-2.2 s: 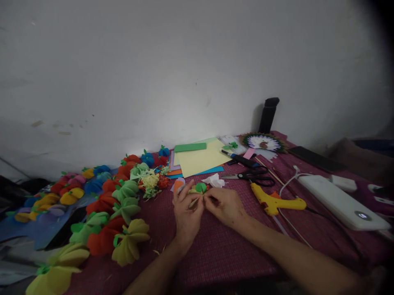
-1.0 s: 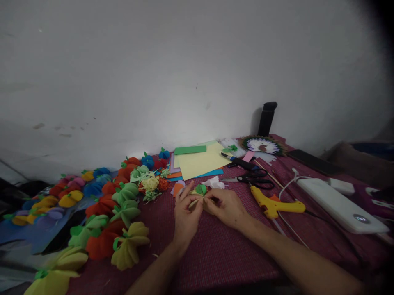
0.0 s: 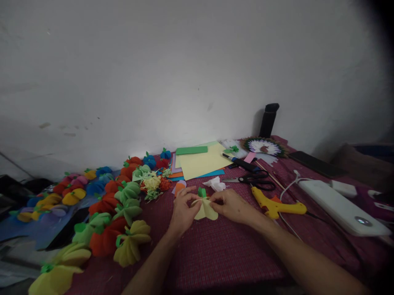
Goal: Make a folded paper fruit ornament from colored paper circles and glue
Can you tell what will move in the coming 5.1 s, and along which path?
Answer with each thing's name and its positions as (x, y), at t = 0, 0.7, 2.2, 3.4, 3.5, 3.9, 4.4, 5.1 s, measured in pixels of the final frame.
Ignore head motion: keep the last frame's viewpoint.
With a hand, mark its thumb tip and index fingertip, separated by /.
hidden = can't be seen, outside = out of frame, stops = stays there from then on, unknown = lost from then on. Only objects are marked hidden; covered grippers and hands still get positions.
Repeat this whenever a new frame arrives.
left hand: (199, 200)/(202, 200) (198, 221)/(197, 209) (200, 222)/(200, 219) (198, 222)/(202, 222) (198, 221)/(201, 222) (194, 221)/(195, 219) (197, 216)/(200, 217) (200, 215)/(202, 215)
right hand: (213, 204)/(210, 209) (214, 232)/(215, 234) (215, 226)/(215, 233) (207, 224)/(210, 227) (208, 221)/(210, 226) (208, 211)/(212, 220) (207, 213)/(211, 219) (208, 210)/(210, 216)

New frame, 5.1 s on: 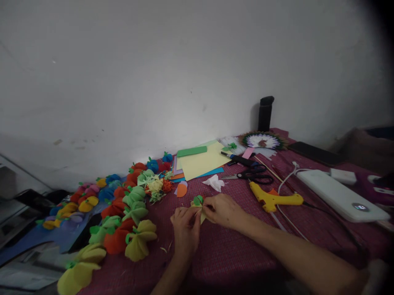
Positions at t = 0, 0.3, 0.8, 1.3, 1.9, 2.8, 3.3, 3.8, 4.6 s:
yellow and red paper fruit ornament: (198, 207) (199, 207) (199, 207) (195, 209) (196, 210) (194, 208) (195, 211) (197, 211) (199, 216)
left hand: (199, 213)/(201, 212) (199, 213)/(202, 211) (199, 220)/(201, 219) (203, 228)/(203, 225) (197, 222)/(200, 216) (197, 217)/(202, 209) (191, 215)/(195, 211) (191, 214)/(195, 212) (190, 217)/(195, 216)
right hand: (206, 207)/(208, 213) (207, 207)/(209, 215) (207, 207)/(205, 209) (202, 212)/(205, 214) (205, 212)/(208, 216) (203, 215)/(203, 218) (204, 208)/(206, 207) (206, 212)/(206, 211) (213, 208)/(210, 206)

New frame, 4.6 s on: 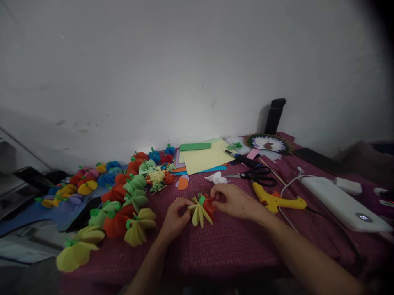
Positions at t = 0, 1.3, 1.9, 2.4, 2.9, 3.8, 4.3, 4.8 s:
left hand: (191, 209)/(196, 209) (187, 201)/(193, 197) (191, 203)/(195, 203) (186, 208)/(191, 205) (186, 223)/(187, 221) (195, 227)/(201, 222) (202, 228)/(203, 225) (199, 226)/(201, 224)
right hand: (216, 203)/(213, 201) (205, 188)/(195, 189) (201, 192)/(196, 196) (208, 193)/(197, 195) (220, 204)/(219, 208) (215, 239)/(216, 237) (224, 231)/(218, 225) (217, 235)/(211, 228)

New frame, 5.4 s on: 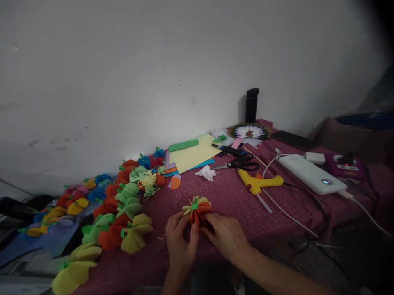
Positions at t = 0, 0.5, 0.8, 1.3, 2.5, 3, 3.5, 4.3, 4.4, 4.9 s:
yellow and red paper fruit ornament: (197, 211) (197, 212) (197, 211) (197, 215) (198, 216) (198, 220) (198, 224) (199, 210) (198, 211) (196, 209)
left hand: (193, 224)/(194, 216) (175, 221)/(175, 211) (180, 208)/(189, 197) (178, 212)/(189, 196) (183, 209)/(193, 205) (187, 211)/(193, 207) (187, 212)/(192, 210) (183, 207)/(191, 206) (183, 207)/(190, 201) (186, 208)/(188, 194)
right hand: (205, 228)/(203, 223) (217, 214)/(211, 210) (212, 212)/(205, 207) (211, 211)/(206, 214) (213, 215)/(210, 217) (211, 218)/(206, 219) (211, 228)/(207, 226) (210, 211)/(207, 214) stops

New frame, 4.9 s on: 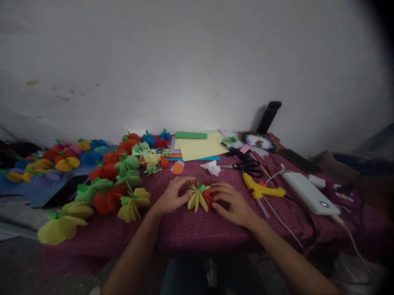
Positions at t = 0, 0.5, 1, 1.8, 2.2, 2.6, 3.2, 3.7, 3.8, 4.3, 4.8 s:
left hand: (191, 193)/(196, 180) (187, 192)/(188, 191) (193, 197)/(192, 198) (192, 194)/(190, 198) (192, 195)/(195, 193) (195, 195)/(198, 195) (194, 192)/(198, 186) (193, 194)/(193, 194) (194, 196)/(193, 195) (201, 204)/(199, 193) (199, 200)/(195, 197)
right hand: (215, 204)/(213, 204) (218, 207)/(216, 203) (211, 203)/(212, 198) (216, 198)/(214, 197) (218, 199)/(220, 192) (218, 199)/(219, 190) (219, 199)/(217, 189) (220, 199)/(218, 196) (220, 199)/(218, 199) (219, 201)/(215, 201) (223, 205)/(227, 204)

